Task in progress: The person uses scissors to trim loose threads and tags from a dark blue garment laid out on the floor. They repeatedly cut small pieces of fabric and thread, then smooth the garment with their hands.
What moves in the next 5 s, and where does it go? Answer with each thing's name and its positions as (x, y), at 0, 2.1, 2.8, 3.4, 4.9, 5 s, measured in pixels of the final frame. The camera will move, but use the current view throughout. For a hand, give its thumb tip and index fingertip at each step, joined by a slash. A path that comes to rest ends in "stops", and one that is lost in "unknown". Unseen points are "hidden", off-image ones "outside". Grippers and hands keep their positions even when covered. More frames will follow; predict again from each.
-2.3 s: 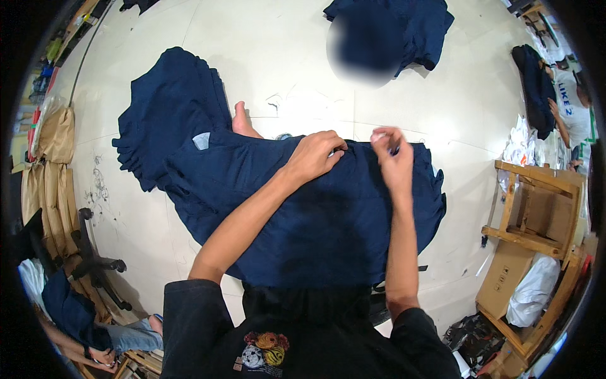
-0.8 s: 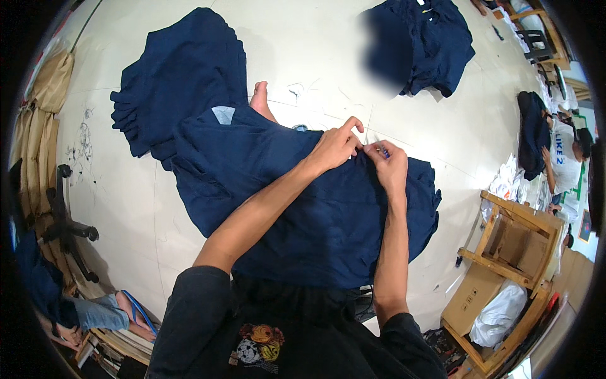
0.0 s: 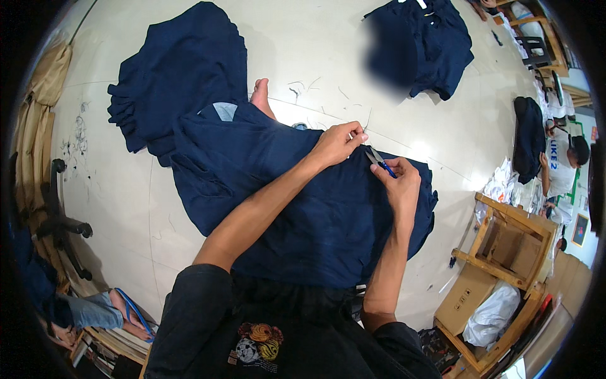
blue-handled thread snips: (381, 162) (405, 135) (392, 179) (386, 169) (407, 170) (408, 169)
left hand: (367, 137)/(359, 139) (371, 151)/(369, 144) (380, 149)/(375, 145) (385, 142)/(377, 138) (377, 168)/(384, 158) (377, 168)/(382, 158)
right hand: (375, 166)/(387, 166) (394, 133)/(391, 136) (388, 181)/(393, 182) (380, 170)/(386, 169) (400, 168)/(401, 176) (401, 168)/(400, 175)

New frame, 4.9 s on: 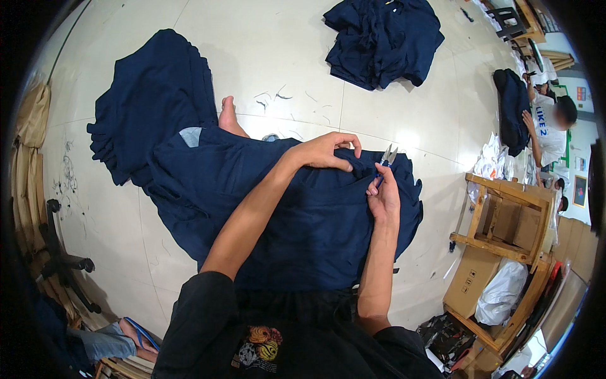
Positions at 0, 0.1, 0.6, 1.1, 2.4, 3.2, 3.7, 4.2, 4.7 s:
blue-handled thread snips: (385, 164) (386, 163) (380, 156) (376, 141) (374, 162) stops
right hand: (378, 163)/(381, 171) (379, 163)/(380, 170) (368, 158)/(366, 158) (363, 143)/(363, 145) (372, 166)/(379, 166) stops

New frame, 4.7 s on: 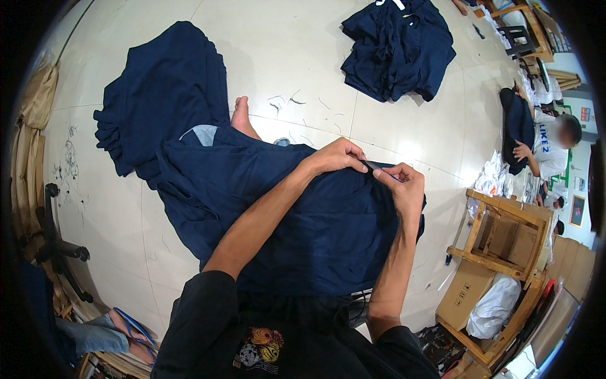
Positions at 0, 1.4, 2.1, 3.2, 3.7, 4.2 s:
blue-handled thread snips: (381, 171) (377, 168) (398, 176) (388, 171) (369, 172) (369, 172)
left hand: (365, 172)/(366, 168) (364, 172)/(364, 169) (341, 121)/(334, 111) (351, 174)/(350, 163) stops
right hand: (378, 173)/(384, 174) (375, 171)/(381, 172) (391, 174)/(397, 174) (384, 170)/(389, 170) (369, 175)/(373, 176) (368, 175)/(373, 176)

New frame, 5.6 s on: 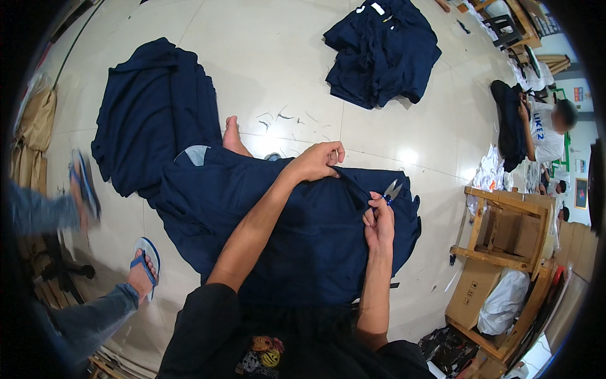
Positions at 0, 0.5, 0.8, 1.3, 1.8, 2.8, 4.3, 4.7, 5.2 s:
blue-handled thread snips: (388, 196) (345, 224) (346, 224) (356, 188) (330, 179) (311, 169) (318, 165) (301, 168) (300, 168)
left hand: (337, 177)/(340, 162) (299, 162)/(325, 177) (307, 170)/(324, 175) (332, 191)/(330, 173) (316, 171)/(325, 170) (267, 172)/(272, 159) (298, 137)/(283, 144) (302, 129)/(287, 139) (301, 132)/(289, 137)
right hand: (372, 201)/(371, 195) (338, 218)/(339, 211) (338, 219)/(339, 212) (345, 182)/(346, 179) (331, 176)/(342, 174) (306, 159)/(292, 168) (308, 160)/(313, 164) (298, 168)/(303, 175) (299, 168)/(306, 176)

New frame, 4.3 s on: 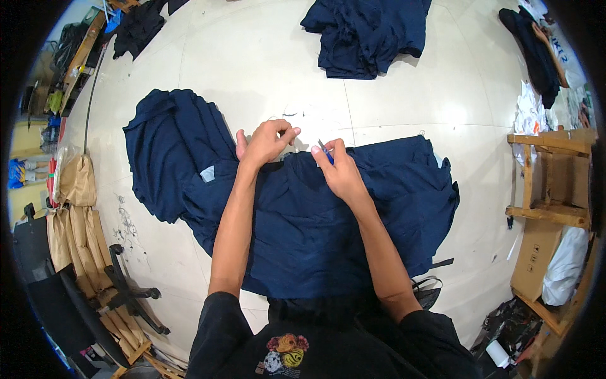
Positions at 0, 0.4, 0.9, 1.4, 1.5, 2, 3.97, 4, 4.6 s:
blue-handled thread snips: (327, 153) (311, 160) (310, 160) (342, 170) (337, 168) (332, 172) (329, 173) (331, 174) (334, 173)
left hand: (299, 131)/(290, 142) (300, 123)/(292, 136) (303, 125)/(295, 134) (297, 150)/(282, 143) (301, 175)/(289, 167) (319, 223)/(319, 216) (289, 145)/(290, 143) (287, 137)/(287, 131) (318, 225)/(318, 218)
right hand: (313, 151)/(324, 153) (307, 161)/(318, 165) (308, 161)/(319, 166) (324, 166)/(320, 175) (323, 164)/(317, 178) (315, 189)/(320, 178) (324, 179)/(334, 173) (326, 180)/(335, 173) (327, 171)/(316, 176)

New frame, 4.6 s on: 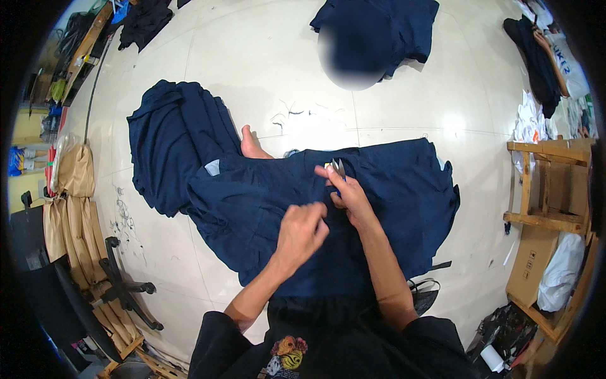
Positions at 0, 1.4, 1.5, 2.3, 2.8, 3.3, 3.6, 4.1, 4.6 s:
blue-handled thread snips: (339, 171) (339, 212) (345, 207) (347, 204) stops
left hand: (322, 222)/(322, 215) (321, 244)/(316, 242) (320, 242)/(316, 236) (296, 213)/(298, 211) (319, 223)/(315, 217) (304, 215)/(306, 215) (316, 218)/(316, 213) (309, 206)/(310, 206) (318, 212)/(317, 210)
right hand: (332, 169)/(320, 174) (325, 215)/(334, 218) (326, 217)/(334, 220) (326, 215)/(336, 221) (326, 216)/(333, 222) (328, 212)/(335, 220) stops

